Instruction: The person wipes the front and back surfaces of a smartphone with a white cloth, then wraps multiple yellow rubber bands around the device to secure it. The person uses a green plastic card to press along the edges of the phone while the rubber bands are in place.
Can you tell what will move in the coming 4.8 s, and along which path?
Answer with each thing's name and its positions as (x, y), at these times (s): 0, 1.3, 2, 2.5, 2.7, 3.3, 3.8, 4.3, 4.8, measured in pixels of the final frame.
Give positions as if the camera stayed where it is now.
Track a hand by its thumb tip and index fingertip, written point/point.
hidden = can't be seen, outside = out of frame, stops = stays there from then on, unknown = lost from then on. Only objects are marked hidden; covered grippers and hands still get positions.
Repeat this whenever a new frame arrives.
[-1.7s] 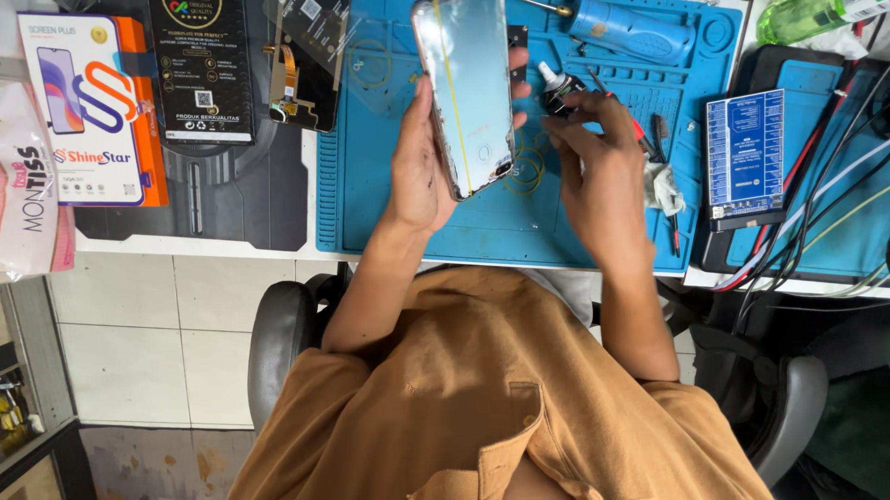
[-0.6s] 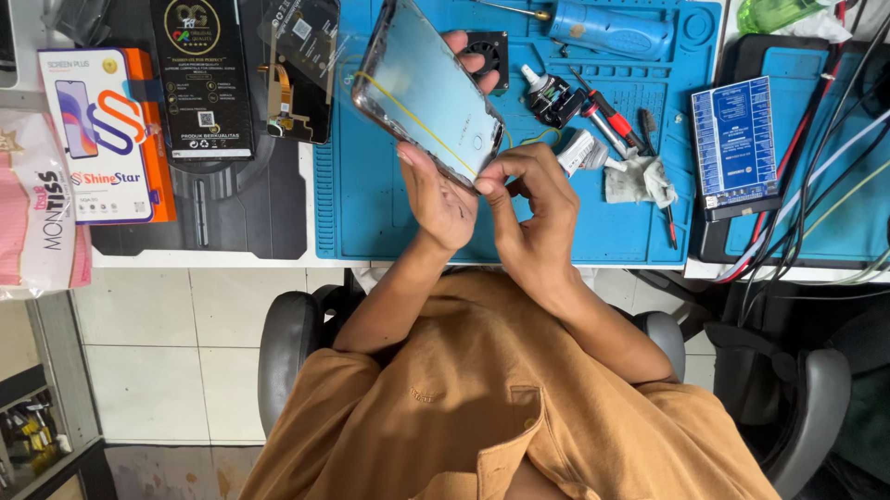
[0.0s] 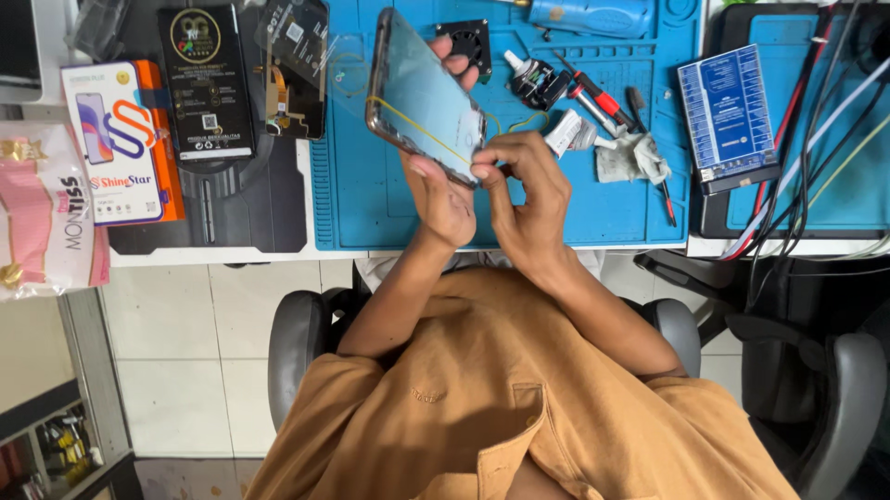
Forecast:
smartphone with light blue back: (424, 100) (445, 170) (503, 126) (524, 74) (515, 66) (508, 67) (505, 71) (516, 74) (479, 56)
left hand: (409, 168)/(419, 66) (406, 143)/(477, 126) (471, 159)/(466, 75) (469, 127)/(398, 18) (463, 123)/(392, 7) (455, 128)/(387, 15) (460, 129)/(383, 9) (455, 121)/(393, 11) (421, 98)/(347, 9)

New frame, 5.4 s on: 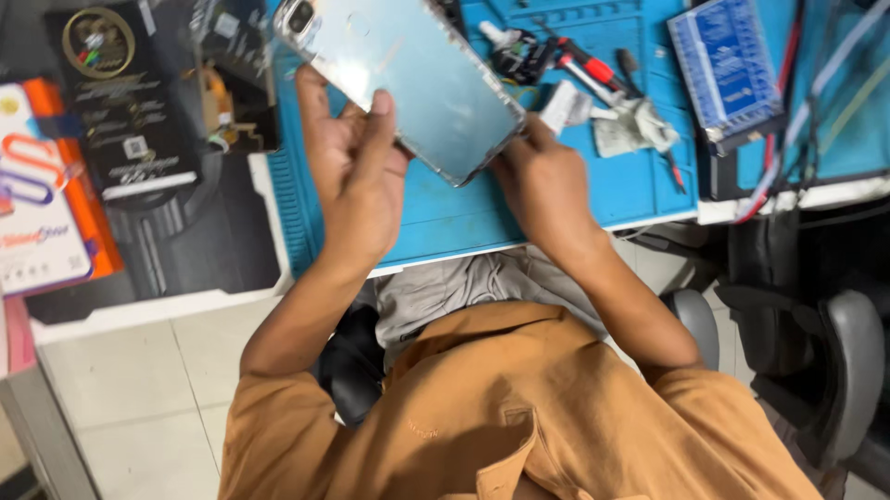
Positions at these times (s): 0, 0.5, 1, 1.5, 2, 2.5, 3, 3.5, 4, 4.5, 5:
smartphone with light blue back: (406, 76) (433, 124) (485, 147) (546, 175) (456, 132) (392, 127) (434, 137) (467, 149) (472, 136) (495, 153) (546, 174)
yellow rubber band: hidden hidden hidden (616, 130) (471, 122) (408, 122) (463, 132) (498, 148) (504, 132) (527, 141) (518, 149)
yellow rubber band: hidden hidden hidden hidden hidden (514, 91) (550, 106) (643, 90) (643, 85) (680, 95) (624, 115)
left hand: (383, 104)/(346, 47) (428, 99)/(461, 59) (473, 138)/(473, 94) (538, 175)/(527, 137) (454, 143)/(435, 110) (351, 146)/(343, 86) (367, 121)/(472, 93) (395, 122)/(522, 118) (405, 117)/(528, 119) (447, 144)/(539, 115) (544, 180)/(506, 136)
right hand: (496, 159)/(498, 142) (577, 93)/(579, 70) (609, 144)/(693, 11) (562, 175)/(702, 20) (509, 225)/(540, 122) (527, 120)/(542, 99) (543, 115)/(545, 103) (644, 95)/(674, 63) (675, 92)/(668, 76) (707, 111)/(727, 61) (578, 162)/outside

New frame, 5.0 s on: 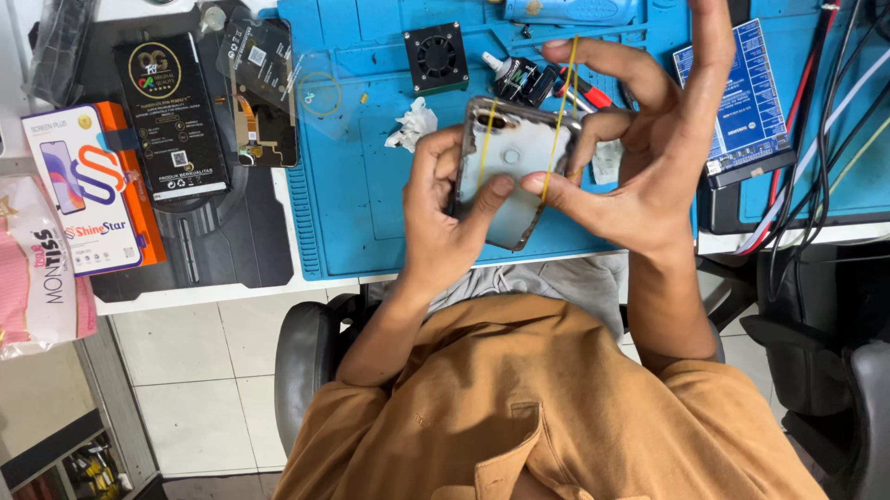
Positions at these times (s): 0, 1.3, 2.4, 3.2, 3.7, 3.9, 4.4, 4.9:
smartphone with light blue back: (512, 174) (417, 139) (401, 166) (450, 217) (454, 220) (415, 180) (460, 193) (489, 193)
yellow rubber band: (485, 150) (392, 150) (421, 163) (462, 229) (463, 233) (434, 188) (480, 193) (464, 223)
yellow rubber band: (560, 118) (424, 142) (386, 168) (446, 219) (441, 230) (398, 183) (440, 199) (432, 220)
yellow rubber band: (518, 132) (518, 132) (518, 132) (518, 112) (478, 203) (469, 154) (522, 129) (503, 172)
left hand: (508, 179)/(476, 138) (401, 142)/(336, 84) (336, 116)/(420, 96) (447, 165)/(499, 217) (467, 190)/(500, 210) (368, 149)/(464, 143) (387, 181)/(491, 120) (492, 211)/(483, 121)
right hand: (531, 162)/outside (472, 228)/(492, 187) (525, 145)/(504, 113) (533, 109)/(523, 38) (507, 218)/(519, 35) (574, 170)/(615, 22) (623, 144)/(708, 1) (515, 162)/(503, 142)

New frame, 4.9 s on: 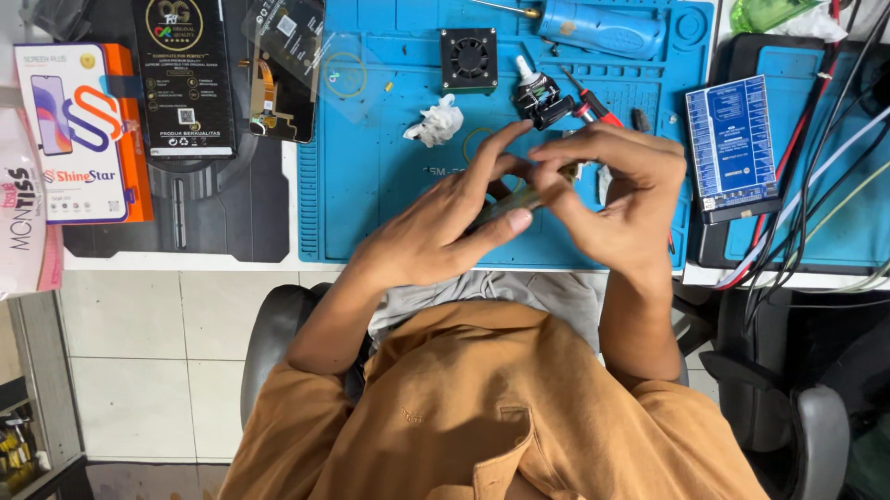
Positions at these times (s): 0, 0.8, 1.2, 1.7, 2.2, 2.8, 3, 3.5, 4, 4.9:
smartphone with light blue back: (521, 197) (451, 243) (450, 241) (398, 184) (382, 117) (470, 155) (493, 174) (516, 157) (515, 155) (553, 120)
yellow rubber band: (491, 224) (459, 261) (457, 261) (417, 200) (403, 119) (484, 158) (508, 180) hidden hidden hidden
yellow rubber band: (459, 216) (438, 244) (439, 241) (385, 184) (365, 120) (448, 155) (477, 168) hidden hidden hidden
yellow rubber band: (537, 179) (499, 236) (509, 234) (427, 148) (379, 62) (472, 106) (507, 132) (533, 137) (565, 143) (579, 97)
yellow rubber band: (506, 173) (506, 173) (506, 173) (506, 173) (511, 176) (520, 156) (603, 92) (513, 185) (509, 170) (637, 131)
left hand: (524, 216)/(524, 127) (484, 203)/(500, 212) (482, 197)/(521, 191) (378, 120)/(460, 158) (313, 78)/(413, 64) (422, 138)/(452, 95) (489, 199)/(480, 117) (479, 178)/(499, 126) (485, 174)/(488, 133) (520, 156)/(487, 118)
right hand: (553, 171)/(545, 150) (511, 274)/(506, 195) (525, 270)/(513, 190) (516, 209)/(517, 170) (523, 184)/(520, 175) (511, 164)/(586, 64) (563, 120)/outside (535, 207)/(524, 41) (555, 192)/(600, 6) (598, 123)/outside

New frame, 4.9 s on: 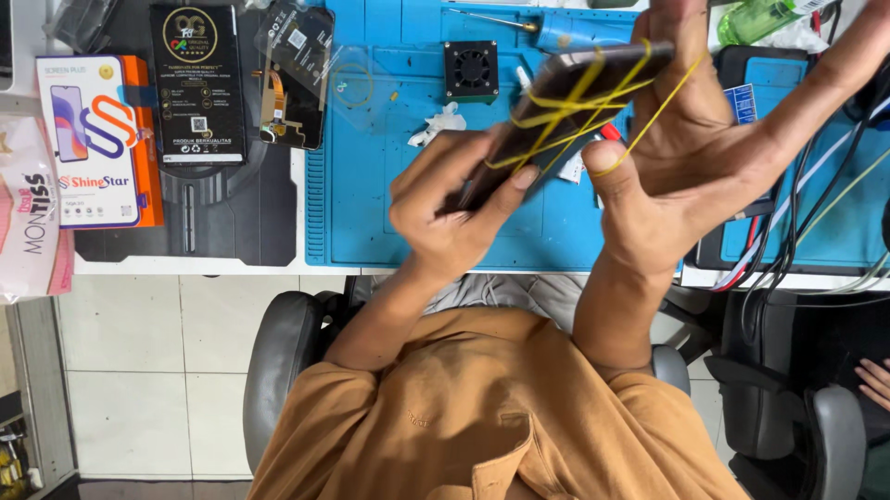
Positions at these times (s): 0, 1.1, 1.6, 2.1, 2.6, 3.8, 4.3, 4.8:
smartphone with light blue back: (553, 122) (486, 184) (485, 187) (413, 110) (449, 105) (502, 166) (513, 187) (528, 170)
yellow rubber band: hidden (473, 205) (480, 208) (419, 116) (457, 115) (508, 207) (519, 215) (523, 179)
yellow rubber band: hidden (472, 176) (475, 178) (378, 107) (423, 115) (532, 194) (537, 194) (530, 152)
yellow rubber band: (577, 101) (547, 163) (552, 179) (440, 44) (448, 46) hidden hidden hidden
yellow rubber band: (633, 132) (498, 183) (502, 182) (408, 101) (446, 99) hidden (496, 183) (482, 163)
yellow rubber band: (480, 152) (480, 152) (480, 152) (480, 152) (494, 164) (548, 170) (553, 171) (542, 170)
left hand: (522, 158)/(491, 121) (478, 192)/(484, 126) (474, 195)/(481, 130) (374, 105)/(389, 69) (401, 98)/(430, 94) (458, 211)/(513, 137) (476, 223)/(517, 132) (508, 187)/(531, 104)
right hand: (597, 124)/(878, 38) (503, 230)/(502, 136) (516, 238)/(534, 122) (541, 163)/(546, 139) (503, 167)/(502, 159) (529, 175)/(556, 83) (535, 182)/(544, 69) (538, 213)/(592, 23)

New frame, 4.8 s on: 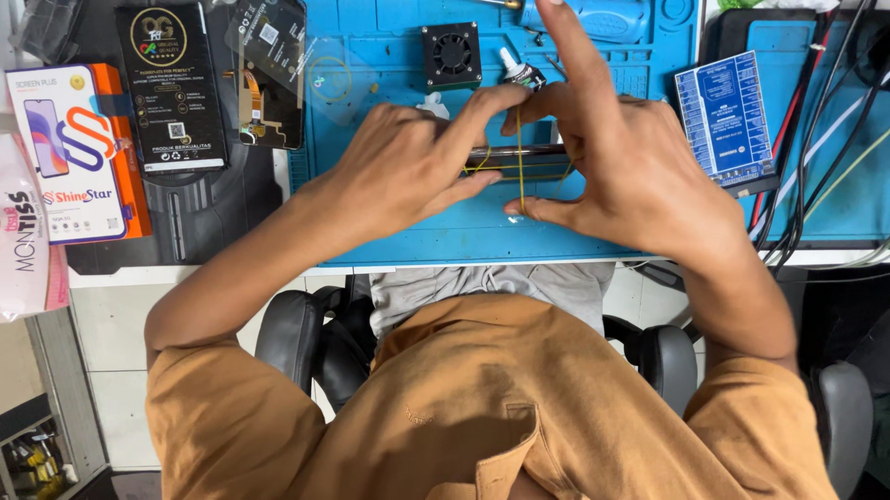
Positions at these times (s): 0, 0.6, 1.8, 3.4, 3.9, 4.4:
smartphone with light blue back: (512, 158) (479, 90) (516, 144) (275, 99) (236, 94) (282, 90)
yellow rubber band: (506, 169) (507, 114) hidden hidden (246, 99) (302, 88)
yellow rubber band: (511, 140) (493, 76) hidden hidden (212, 106) (261, 96)
yellow rubber band: hidden (394, 135) hidden (277, 187) (260, 184) (309, 179)
yellow rubber band: (458, 155) (432, 128) hidden (275, 147) (251, 140) (299, 138)
yellow rubber band: (520, 160) (500, 110) (515, 140) (273, 103) (230, 92) (281, 91)
blue handheld rotary tool: (595, 19) (595, 19) (595, 19) hidden hidden outside
left hand: (493, 176)/(510, 88) (459, 113)/(432, 69) (500, 184)/(496, 123) (217, 116)/(250, 72) (147, 129)/(195, 62) (225, 104)/(291, 57)
right hand: (524, 202)/outside (564, 131)/outside (535, 89)/(520, 76) unknown

